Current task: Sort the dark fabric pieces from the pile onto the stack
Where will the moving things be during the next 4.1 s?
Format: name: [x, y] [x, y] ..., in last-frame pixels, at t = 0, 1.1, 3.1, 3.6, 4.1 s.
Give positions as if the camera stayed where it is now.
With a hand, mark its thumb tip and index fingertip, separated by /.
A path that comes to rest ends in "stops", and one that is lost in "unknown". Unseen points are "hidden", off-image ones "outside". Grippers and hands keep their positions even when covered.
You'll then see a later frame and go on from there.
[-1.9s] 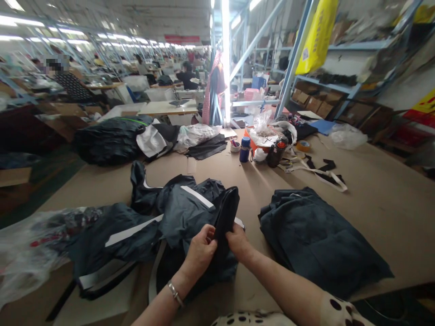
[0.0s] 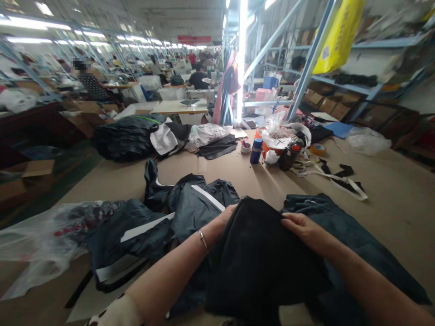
dark fabric piece: [262, 261] [348, 242] [348, 242] hidden hidden
dark fabric piece with pale strip: [198, 208] [208, 231] [267, 263] [299, 253] [320, 247]
left hand: [248, 217]/[249, 215] [216, 257]/[225, 252] [211, 211]/[217, 219] [248, 231]/[250, 218] [170, 215]/[174, 217]
right hand: [282, 221]/[279, 228] [235, 224]/[233, 233] [270, 226]/[268, 229] unknown

